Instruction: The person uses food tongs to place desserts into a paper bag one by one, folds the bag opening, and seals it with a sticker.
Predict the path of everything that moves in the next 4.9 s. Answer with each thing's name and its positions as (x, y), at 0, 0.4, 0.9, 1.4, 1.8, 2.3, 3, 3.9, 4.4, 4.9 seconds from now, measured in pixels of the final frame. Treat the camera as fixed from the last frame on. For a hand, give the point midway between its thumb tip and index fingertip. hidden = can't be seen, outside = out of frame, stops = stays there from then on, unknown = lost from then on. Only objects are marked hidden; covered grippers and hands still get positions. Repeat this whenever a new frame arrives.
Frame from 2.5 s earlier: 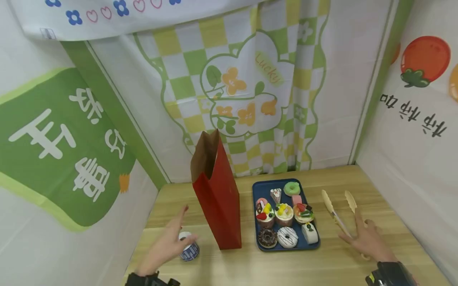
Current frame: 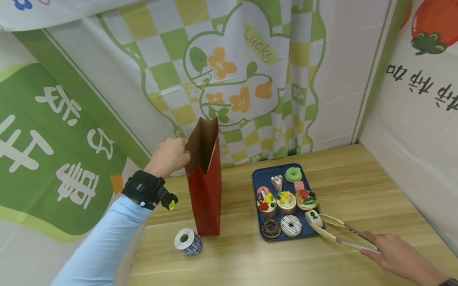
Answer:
red paper bag: (205, 179) (203, 180) (204, 182) (202, 183) (201, 184) (201, 185) (199, 186) (201, 185) (202, 184) (202, 182)
food tongs with cream tips: (345, 234) (360, 228) (319, 167) (244, 131) (227, 128) (207, 133) (204, 148) (206, 160) (210, 135) (299, 150)
white roll cake: (314, 219) (321, 208) (277, 152) (209, 133) (206, 141) (198, 146) hidden hidden hidden hidden
right hand: (352, 242) (373, 233) (334, 173) (255, 131) (241, 122) (217, 116) (202, 138) (202, 156) (224, 127) (309, 151)

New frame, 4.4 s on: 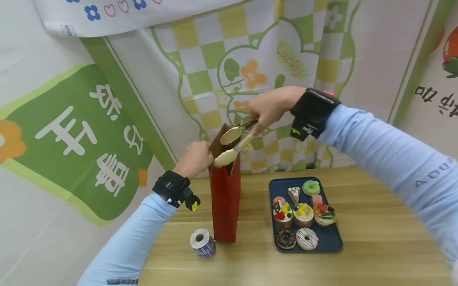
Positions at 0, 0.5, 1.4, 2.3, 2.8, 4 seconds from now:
food tongs with cream tips: (241, 138) (326, 160) (357, 221) (365, 212) (340, 159) (244, 133)
fruit tart: (325, 214) (325, 214) (325, 214) (335, 200) (305, 148) (224, 148)
right hand: (255, 132) (337, 162) (366, 225) (378, 215) (354, 160) (253, 118)

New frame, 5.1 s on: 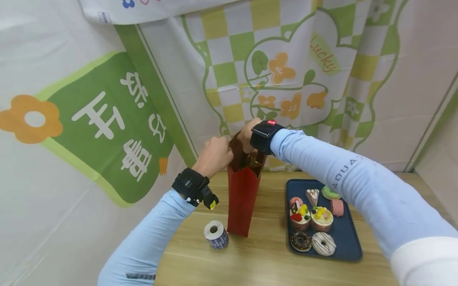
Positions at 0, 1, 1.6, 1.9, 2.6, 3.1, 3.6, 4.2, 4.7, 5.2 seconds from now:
food tongs with cream tips: (254, 160) (294, 122) (373, 196) (370, 206) (366, 208) (363, 170) (295, 127) (260, 134) (255, 143) (251, 140)
pink roll cake: (337, 207) (337, 207) (337, 207) (337, 207) (342, 206) (328, 162) (260, 126) (243, 145) (247, 150) (250, 155)
right hand: (246, 146) (312, 123) (384, 196) (379, 208) (374, 210) (375, 173) (310, 127) (265, 122) (252, 130) (247, 127)

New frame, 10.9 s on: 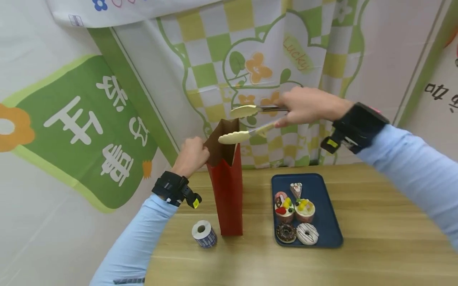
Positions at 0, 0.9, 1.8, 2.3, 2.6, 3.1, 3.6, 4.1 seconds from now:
food tongs with cream tips: (256, 121) (353, 221) (333, 245) (336, 243) (344, 243) (338, 197) (257, 128) (230, 135)
white striped donut: (307, 234) (307, 234) (307, 234) (311, 232) (317, 232) (298, 182) (224, 132) (220, 151)
right hand: (271, 124) (363, 230) (337, 250) (340, 248) (350, 247) (352, 200) (270, 129) (230, 121)

